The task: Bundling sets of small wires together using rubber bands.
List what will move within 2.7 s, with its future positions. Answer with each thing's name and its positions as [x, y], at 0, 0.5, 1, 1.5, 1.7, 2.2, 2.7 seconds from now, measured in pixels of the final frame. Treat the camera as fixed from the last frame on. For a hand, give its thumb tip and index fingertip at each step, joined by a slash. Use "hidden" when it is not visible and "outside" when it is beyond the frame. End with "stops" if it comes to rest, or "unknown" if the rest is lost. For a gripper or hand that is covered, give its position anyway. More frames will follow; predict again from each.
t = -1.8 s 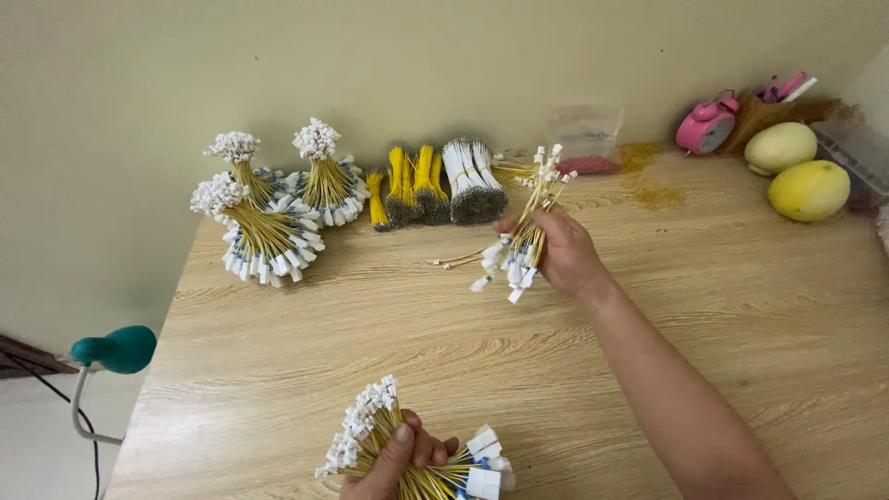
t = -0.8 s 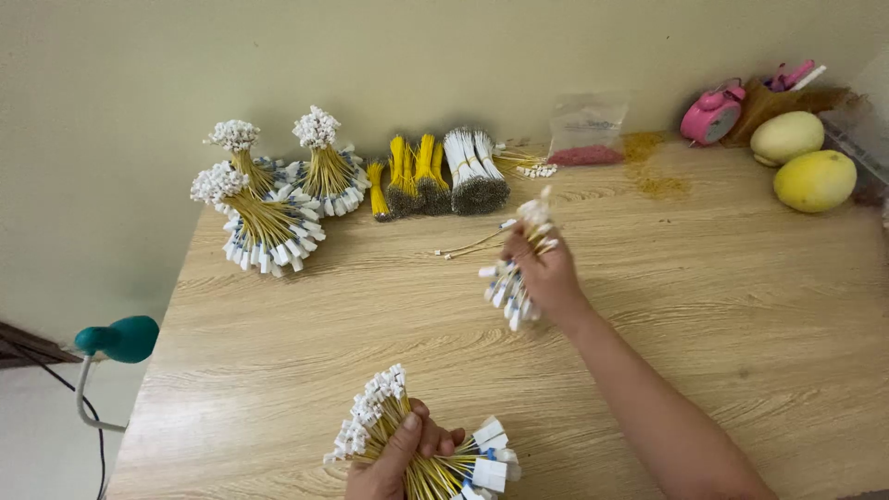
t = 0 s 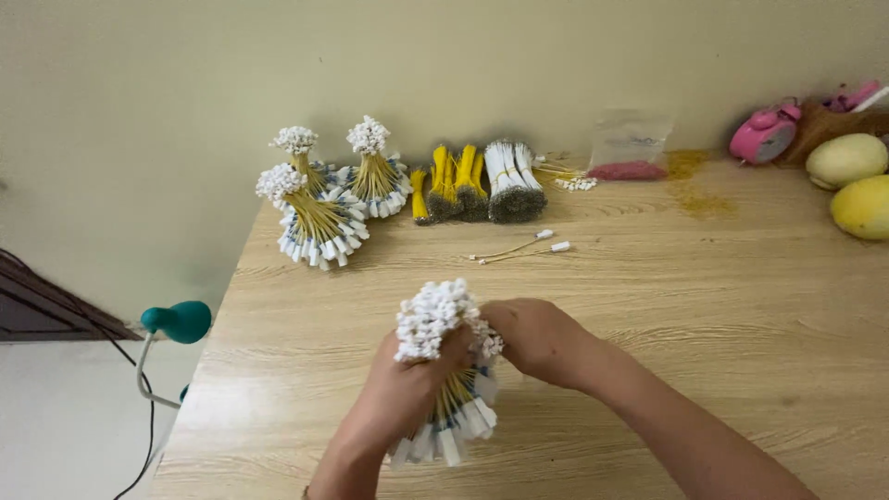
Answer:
large bundle of yellow wires with white connectors: [444, 378] [442, 382] [453, 375] [407, 374] [390, 385] [387, 388] [411, 397]
pair of yellow wires with white connectors: [517, 250] [517, 250] [517, 250] [517, 250] [488, 247] [495, 238] [531, 265]
left hand: [462, 338]/[465, 336] [452, 339]/[457, 337] [481, 357]/[484, 325] [394, 336]/[403, 331] [366, 345]/[376, 333] [354, 344]/[373, 343] [394, 353]/[403, 344]
right hand: [499, 339]/[480, 317] [478, 326]/[480, 309] [466, 326]/[450, 283] [473, 279]/[464, 251] [509, 261]/[505, 235] [516, 248]/[520, 252] [529, 279]/[520, 278]

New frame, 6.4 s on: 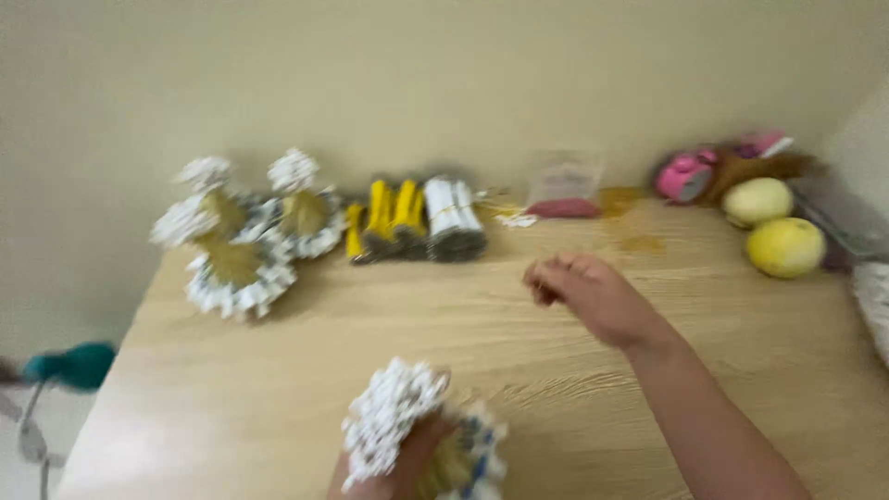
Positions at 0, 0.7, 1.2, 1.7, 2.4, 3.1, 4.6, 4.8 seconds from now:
large bundle of yellow wires with white connectors: hidden outside outside [368, 466] [389, 479] [316, 462] [387, 474] [389, 470]
thin yellow rubber band: [535, 285] [437, 472] [456, 473] [356, 480] [401, 451] [374, 434] hidden hidden
right hand: [550, 271]/[535, 284] [465, 433]/[455, 448] [484, 431]/[430, 371] outside [507, 378]/[436, 364] outside/[382, 426] [385, 433]/[386, 421] [388, 426]/[399, 417]

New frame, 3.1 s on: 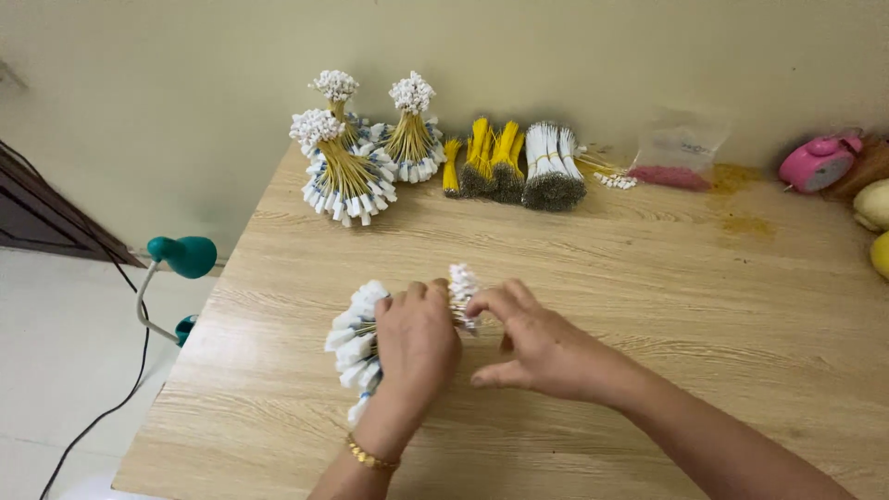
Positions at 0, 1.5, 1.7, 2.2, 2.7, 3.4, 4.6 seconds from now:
large bundle of yellow wires with white connectors: [403, 331] [467, 346] [468, 346] [449, 323] [453, 335] [445, 361] [453, 331]
left hand: [438, 317]/[439, 296] [488, 336]/[454, 276] [480, 338]/[432, 276] [458, 316]/[443, 319] [465, 295]/[451, 285] [478, 327]/[472, 320] [454, 285]/[447, 270]
right hand: [470, 380]/[467, 310] [474, 309]/[477, 299] [475, 307]/[487, 301] [492, 307]/[497, 301] [483, 295]/[484, 296] [461, 285]/[462, 290] [450, 290]/[457, 289]

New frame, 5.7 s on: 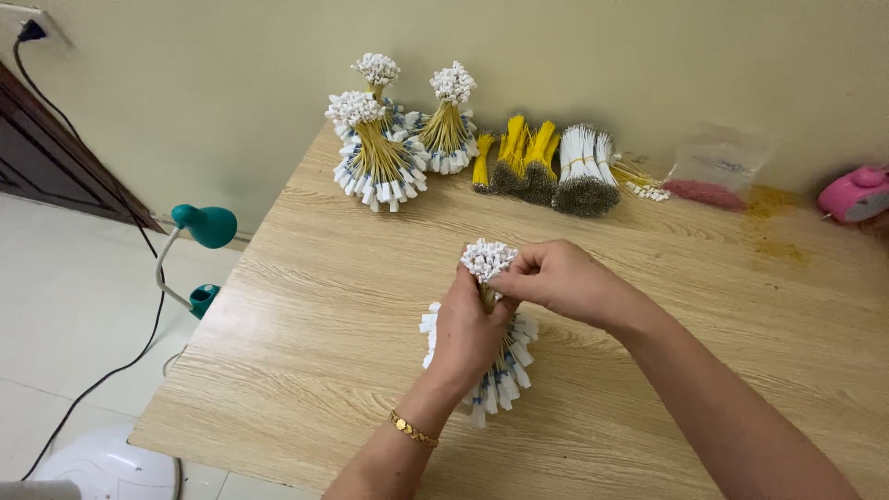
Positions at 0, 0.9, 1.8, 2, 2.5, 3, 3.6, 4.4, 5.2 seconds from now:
large bundle of yellow wires with white connectors: [486, 328] [502, 326] [504, 323] [501, 324] [500, 321] [496, 317] [480, 343] [475, 333] [488, 344]
left hand: [518, 292]/[481, 257] [509, 298]/[484, 239] [506, 296]/[484, 246] [502, 293]/[476, 251] [501, 292]/[472, 248] [510, 303]/[493, 254] [451, 279]/[482, 284] [471, 291]/[449, 256] [498, 318]/[446, 246]
right hand: [496, 280]/[512, 293] [536, 293]/[535, 278] [528, 304]/[532, 288] [534, 300]/[533, 283] [513, 328]/[515, 320] [495, 316]/[493, 306] [520, 338]/[516, 328] [524, 309]/[513, 287] [513, 324]/[510, 306]

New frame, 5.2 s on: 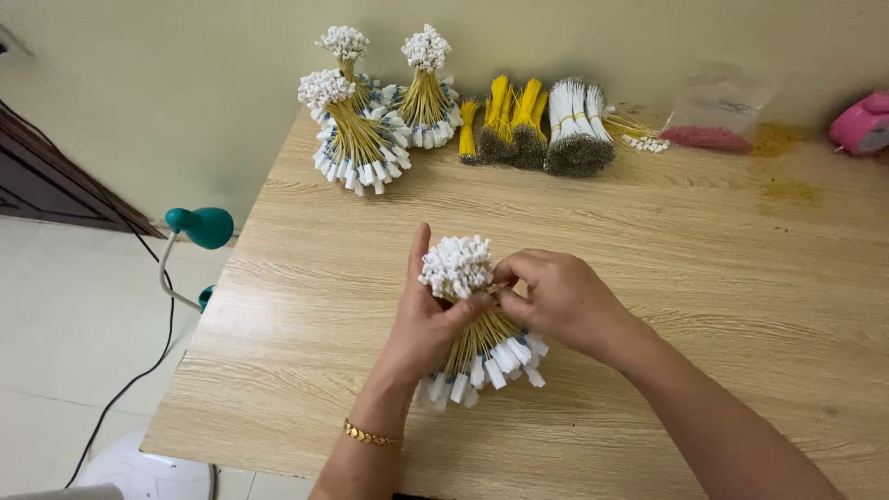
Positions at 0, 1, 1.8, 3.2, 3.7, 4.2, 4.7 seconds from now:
large bundle of yellow wires with white connectors: [475, 322] [467, 322] [470, 326] [502, 360] [474, 255] [462, 165] [440, 148]
left hand: [482, 295]/[423, 225] [475, 294]/[416, 226] [464, 281]/[481, 278] [518, 326]/[517, 278] [490, 226]/[481, 211] [453, 167]/[395, 128] [475, 222]/[471, 186]
right hand: [499, 299]/[495, 281] [500, 282]/[493, 262] [494, 299]/[492, 246] [465, 297]/[436, 241] [623, 156]/[551, 153] [563, 282]/[553, 277] [492, 109]/[484, 100]

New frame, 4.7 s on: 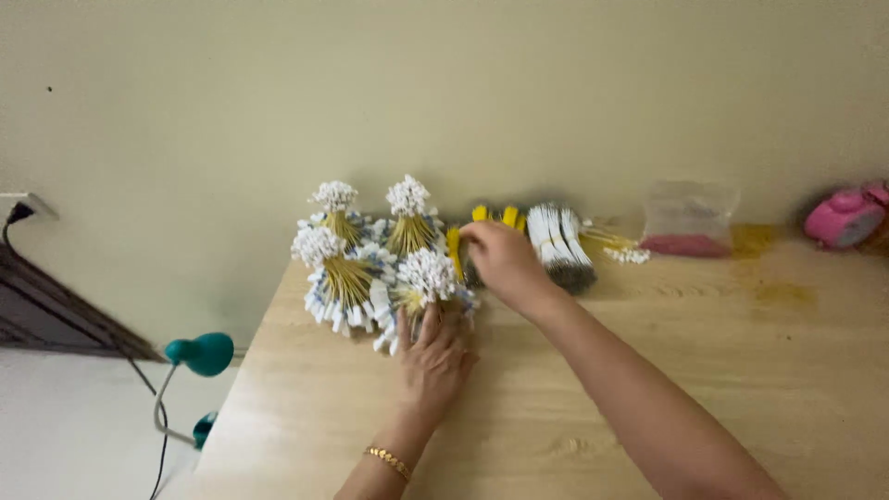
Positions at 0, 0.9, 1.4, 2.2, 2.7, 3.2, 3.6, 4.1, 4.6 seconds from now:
large bundle of yellow wires with white connectors: [428, 294] [397, 293] stops
bundle of white wires with metal tips: [554, 242] [537, 234] [547, 222] [501, 440] outside outside outside outside outside
yellow rubber band: hidden hidden hidden [514, 458] outside outside outside outside [587, 478]
left hand: [472, 356]/[464, 319] [487, 388]/[489, 349] [464, 425]/[458, 392] [529, 486]/[505, 432] outside outside outside outside/[489, 471] outside/[511, 495]
right hand: [477, 248]/[468, 238] [516, 251]/[545, 249] [540, 220]/[550, 230] [538, 482]/[528, 454] outside outside outside outside [604, 438]/[596, 450]

